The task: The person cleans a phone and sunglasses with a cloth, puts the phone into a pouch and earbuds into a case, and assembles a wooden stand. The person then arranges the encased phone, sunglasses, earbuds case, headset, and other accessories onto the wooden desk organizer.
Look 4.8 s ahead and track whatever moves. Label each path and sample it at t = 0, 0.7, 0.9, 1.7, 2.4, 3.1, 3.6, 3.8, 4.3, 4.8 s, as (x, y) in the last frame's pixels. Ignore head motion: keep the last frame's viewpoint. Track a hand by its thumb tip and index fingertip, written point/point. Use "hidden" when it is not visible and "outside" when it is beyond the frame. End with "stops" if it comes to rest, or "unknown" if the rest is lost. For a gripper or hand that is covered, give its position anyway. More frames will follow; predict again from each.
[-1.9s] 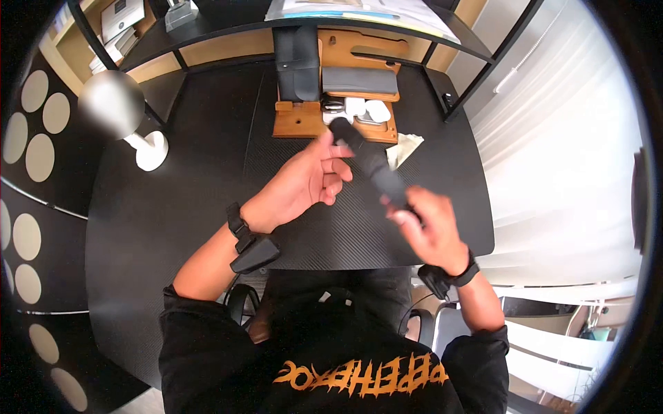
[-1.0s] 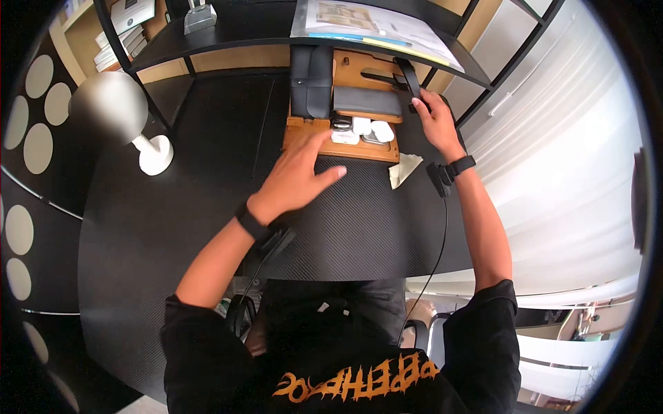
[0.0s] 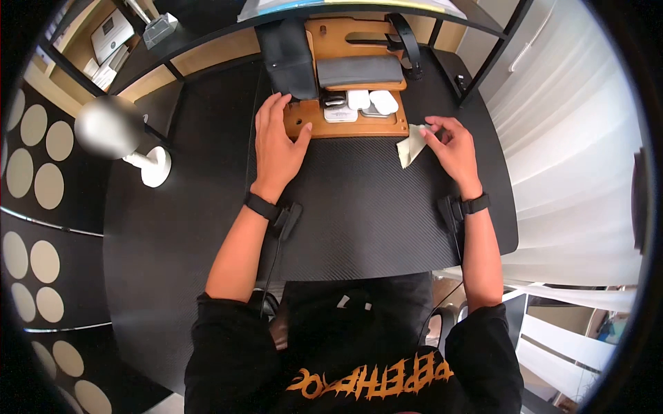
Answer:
black headset: (405, 45) (405, 45) (405, 45) (405, 45) (405, 41) (426, 111) (327, 193) (314, 185) (324, 168) (329, 181)
left hand: (307, 126)/(291, 98) (307, 129)/(292, 98) (308, 129)/(291, 98) (293, 125)/(268, 103) (289, 123)/(273, 104) (290, 123)/(273, 105) (294, 125)/(274, 104) (297, 126)/(273, 104) (304, 118)/(274, 95) (328, 173)/(322, 150)
right hand: (424, 133)/(429, 121) (419, 137)/(422, 123) (418, 139)/(420, 125) (410, 146)/(409, 131) (410, 68)/(424, 50) (416, 145)/(429, 139) (356, 225)/(351, 212) (350, 207)/(345, 193) (358, 179)/(354, 154) (366, 171)/(363, 159)

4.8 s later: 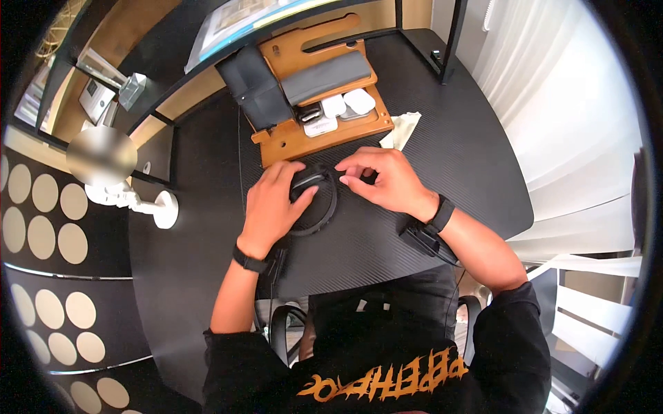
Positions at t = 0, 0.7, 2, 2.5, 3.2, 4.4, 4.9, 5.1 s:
black headset: (314, 197) (225, 174) hidden hidden (228, 173) stops
black leather phone pouch: (255, 89) (255, 89) (255, 88) (250, 91) (297, 150) (313, 166) (281, 154) (291, 160)
black smartphone: hidden hidden hidden hidden hidden (331, 152) (372, 101) (341, 137)
left hand: (312, 188)/(302, 168) (219, 163)/(201, 157) (266, 108)/(238, 102) (265, 109)/(238, 99) (307, 160)/(293, 147) (322, 185)/(308, 160) (277, 166)/(271, 151) (284, 167)/(283, 154)
right hand: (347, 180)/(342, 168) (349, 178)/(347, 171) (353, 170)/(352, 165) (352, 170)/(352, 165) (347, 185)/(344, 141) (346, 169)/(346, 163) (396, 108)/(385, 116) (372, 129)/(365, 137)

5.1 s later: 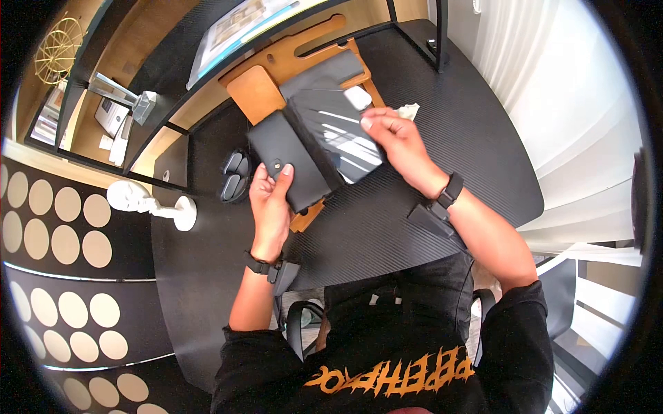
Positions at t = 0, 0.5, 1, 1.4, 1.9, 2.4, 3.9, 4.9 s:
black leather phone pouch: (291, 160) (319, 184) (219, 232) stops
black smartphone: (336, 135) (322, 179) (217, 225) (212, 230) stops
slotted wooden panel: (258, 98) (258, 98) (258, 98) (258, 98) (258, 98) (258, 98) (226, 208) (251, 241)
left hand: (285, 167)/(284, 155) (314, 190)/(310, 174) (211, 234)/(206, 225) (206, 236)/(205, 236) (207, 235)/(178, 232) (266, 150)/(246, 133) (254, 237)/(244, 222) (259, 259)/(251, 238)
right hand: (363, 124)/(360, 133) (341, 163)/(347, 164) (354, 137)/(352, 146) (354, 137)/(352, 147) (353, 139)/(351, 150) (353, 140)/(353, 150) (335, 182)/(333, 171) (332, 219)/(329, 194)

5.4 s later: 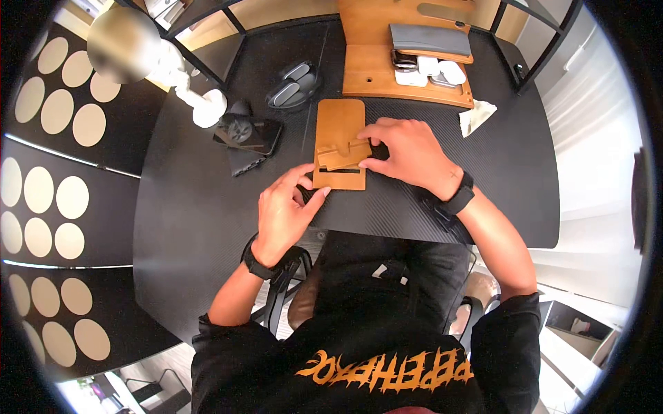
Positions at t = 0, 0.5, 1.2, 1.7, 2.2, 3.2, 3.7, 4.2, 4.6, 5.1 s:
small notched wooden ledge piece: (344, 154) (308, 140) stops
slotted wooden panel: (340, 144) (318, 138) (282, 139) stops
gray glasses case: (430, 40) (430, 40) (430, 40) (429, 39) (385, 60) (321, 164) (317, 172) (321, 168) (327, 173) (348, 173)
black sunglasses: hidden hidden hidden hidden hidden hidden (310, 178) (317, 179) (323, 186) (348, 184)
left hand: (320, 193)/(310, 165) (317, 191)/(315, 169) (310, 185)/(303, 167) (309, 185)/(291, 157) (311, 187)/(288, 156) (294, 179)/(268, 146) (288, 179)/(261, 146) (291, 178)/(274, 149) (296, 183)/(280, 153) (317, 200)/(300, 160)
right hand: (368, 166)/(366, 140) (357, 149)/(353, 118) (451, 58)/(449, 27) (447, 58)/(448, 29) (412, 84)/(412, 42) (348, 182)/(337, 138) (340, 165)/(334, 142) (344, 176)/(340, 154) (346, 212)/(343, 167) (380, 207)/(365, 164)

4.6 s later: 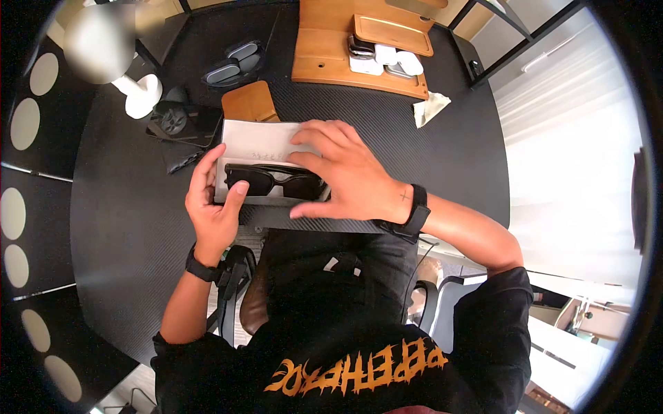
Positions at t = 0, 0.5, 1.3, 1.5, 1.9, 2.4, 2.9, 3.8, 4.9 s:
gray glasses case: (276, 167) (298, 166) (323, 166) (323, 166) (323, 166) (323, 166) (345, 178) (470, 141) (473, 133)
black sunglasses: (275, 182) (301, 179) (329, 178) (329, 178) (329, 178) (329, 178) (349, 176) (465, 143) (475, 135)
pale yellow cleaning cloth: (429, 108) (429, 108) (446, 110) (477, 119) (490, 121) stops
left hand: (243, 180)/(222, 146) (266, 198)/(246, 152) (277, 209)/(266, 170) (280, 211)/(269, 170) (283, 217)/(268, 180) (296, 218)/(277, 182) (305, 223)/(293, 179) (301, 217)/(293, 184) unknown
right hand: (300, 210)/(295, 160) (334, 202)/(318, 157) (432, 140)/(440, 122) (460, 136)/(471, 122) (455, 136)/(464, 116) (403, 175)/(406, 137) (389, 192)/(389, 158) (468, 178)/(489, 173) (486, 144)/(490, 145)

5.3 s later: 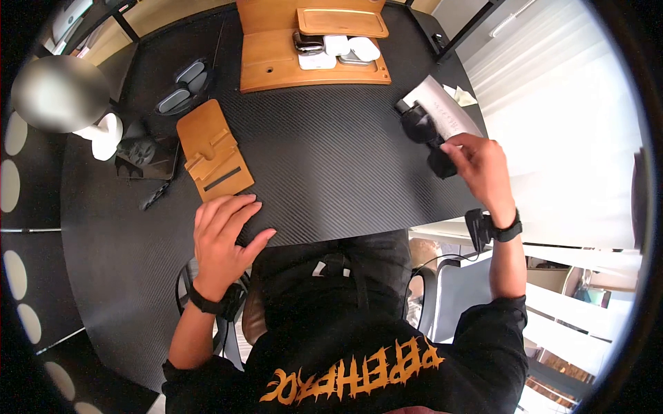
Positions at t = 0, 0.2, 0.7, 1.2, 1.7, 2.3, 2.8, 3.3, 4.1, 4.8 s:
gray glasses case: (442, 115) (442, 115) (448, 102) hidden hidden (449, 117) stops
wooden tray shelf: (342, 23) (342, 23) (342, 23) (342, 22) (379, 20) (335, 107) (298, 156) (279, 150) (295, 123) (290, 152)
right hand: (448, 147)/(451, 147) (436, 150)/(440, 150) (439, 122)/(448, 124) (382, 28)/(394, 45) (399, 47)/(388, 46) (378, 103)/(373, 107) (351, 182)/(330, 166) (321, 202)/(322, 179) (323, 157)/(336, 148) (328, 74)/(328, 56)

